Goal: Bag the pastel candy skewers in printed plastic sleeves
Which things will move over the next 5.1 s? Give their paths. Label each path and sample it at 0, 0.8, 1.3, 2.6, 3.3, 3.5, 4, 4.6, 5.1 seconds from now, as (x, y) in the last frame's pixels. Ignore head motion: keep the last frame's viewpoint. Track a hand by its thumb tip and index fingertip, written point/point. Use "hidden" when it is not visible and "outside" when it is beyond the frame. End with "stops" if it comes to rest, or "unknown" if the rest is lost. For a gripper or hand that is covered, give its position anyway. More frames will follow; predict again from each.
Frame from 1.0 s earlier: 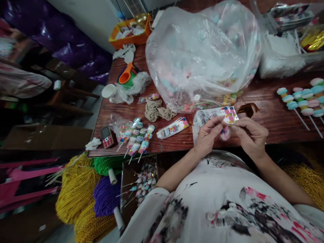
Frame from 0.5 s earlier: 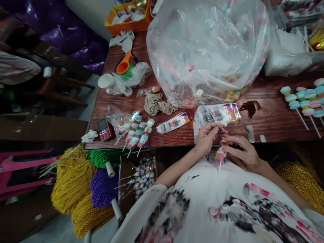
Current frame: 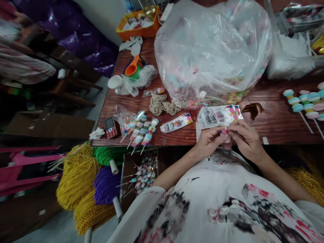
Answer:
sleeved pastel candy skewer: (225, 140) (221, 142) (215, 136) hidden hidden (221, 146) (219, 140) (216, 139) (216, 140)
gold twist tie: hidden hidden hidden hidden hidden hidden hidden (265, 106) (271, 111)
left hand: (229, 140)/(231, 135) (227, 131)/(226, 136) (222, 124)/(222, 131) (222, 138)/(219, 142) (222, 140)/(222, 144) (229, 140)/(226, 145) (227, 137)/(226, 143) (227, 129)/(226, 134) (225, 129)/(224, 134)
right hand: (231, 134)/(226, 132) (224, 121)/(220, 119) (226, 124)/(226, 114) (228, 132)/(222, 132) (229, 136)/(228, 139) (235, 139)/(229, 138) (261, 107)/(259, 109) (272, 107)/(268, 105) (275, 112)/(274, 107)

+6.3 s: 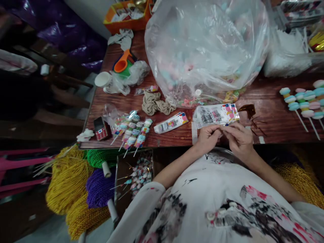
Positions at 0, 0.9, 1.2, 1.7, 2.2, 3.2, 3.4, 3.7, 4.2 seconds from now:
sleeved pastel candy skewer: hidden hidden (207, 155) (205, 156) (222, 125) (149, 166) hidden hidden hidden
gold twist tie: (226, 126) (224, 133) (224, 147) (221, 160) hidden hidden hidden hidden hidden
left hand: (225, 130)/(223, 135) (226, 137)/(222, 143) (224, 155)/(224, 156) (219, 171)/(217, 168) (229, 149)/(226, 156) (146, 168)/(152, 166) unknown
right hand: (230, 133)/(223, 130) (224, 137)/(226, 138) (232, 155)/(227, 158) (224, 162)/(222, 164) (226, 120)/(227, 126) (184, 154)/(181, 154) (194, 151)/(190, 151) (246, 139)/(241, 135) (301, 125)/(302, 122)

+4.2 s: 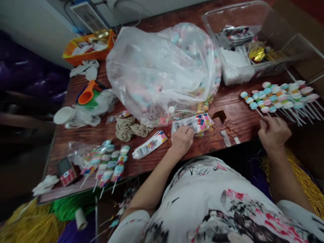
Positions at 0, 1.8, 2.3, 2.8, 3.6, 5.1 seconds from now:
blue, white and yellow candy skewer: (250, 101) hidden hidden (256, 113) (257, 113) hidden
printed plastic sleeve: (195, 126) (196, 132) (197, 133) (195, 134) (195, 134) (193, 142)
left hand: (193, 132)/(193, 134) (191, 130)/(192, 132) (192, 131)/(194, 130) (191, 131)/(192, 131) (190, 130)/(192, 131) (197, 141)/(199, 141)

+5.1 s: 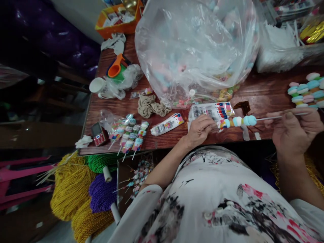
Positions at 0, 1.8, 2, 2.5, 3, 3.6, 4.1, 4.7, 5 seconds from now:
blue, white and yellow candy skewer: hidden (239, 126) (235, 130) (232, 129) (220, 140) (218, 129) (204, 141) (188, 146) (186, 145)
printed plastic sleeve: (212, 126) (215, 130) (218, 134) (227, 131) (220, 140) (218, 129) (204, 141) (188, 146) (186, 145)
left hand: (216, 126)/(217, 127) (226, 143)/(225, 130) (231, 146)/(228, 134) (241, 138)/(237, 133) (240, 135)/(240, 124) (226, 116)/(225, 121) (218, 127)/(217, 135) (207, 139)/(199, 145) (197, 126)/(197, 130)

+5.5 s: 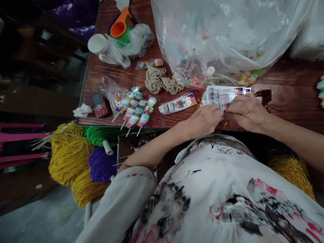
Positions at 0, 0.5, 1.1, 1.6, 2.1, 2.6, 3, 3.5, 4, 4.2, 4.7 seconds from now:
blue, white and yellow candy skewer: (199, 124) (195, 122) hidden hidden hidden (220, 129) (210, 139) (220, 123) (232, 114) (237, 109) (215, 116)
printed plastic sleeve: (199, 124) (195, 122) hidden hidden hidden (220, 129) (210, 139) (220, 123) (232, 114) (237, 109) (215, 116)
gold twist tie: (225, 125) (226, 119) (228, 109) (225, 107) (226, 107) (234, 116) (232, 134) (238, 120) (244, 106) (246, 101) (228, 124)
left hand: (223, 117)/(221, 121) (203, 110)/(202, 113) (226, 112)/(225, 119) (228, 111)/(224, 118) (233, 113)/(229, 118) (241, 125)/(232, 129) (227, 150)/(226, 146) (231, 125)/(224, 125) (241, 95)/(245, 78) (243, 109)/(245, 99) (216, 121)/(220, 119)
right hand: (224, 113)/(229, 119) (228, 128)/(223, 130) (231, 114)/(226, 102) (231, 112)/(222, 109) (231, 119)/(242, 108) (237, 124)/(237, 126) (240, 146)/(230, 146) (236, 130)/(234, 133) unknown

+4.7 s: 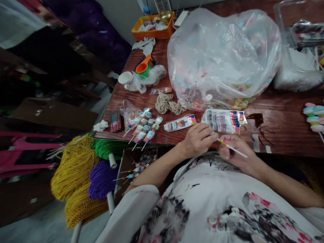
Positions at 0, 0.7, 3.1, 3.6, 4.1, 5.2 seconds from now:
pink, white and green candy skewer: hidden hidden (303, 123) (279, 122) (255, 121) (247, 125)
left hand: (212, 140)/(216, 138) (225, 130)/(225, 127) (220, 124)/(220, 125) stops
right hand: (219, 143)/(221, 147) (233, 148)/(228, 148) outside unknown

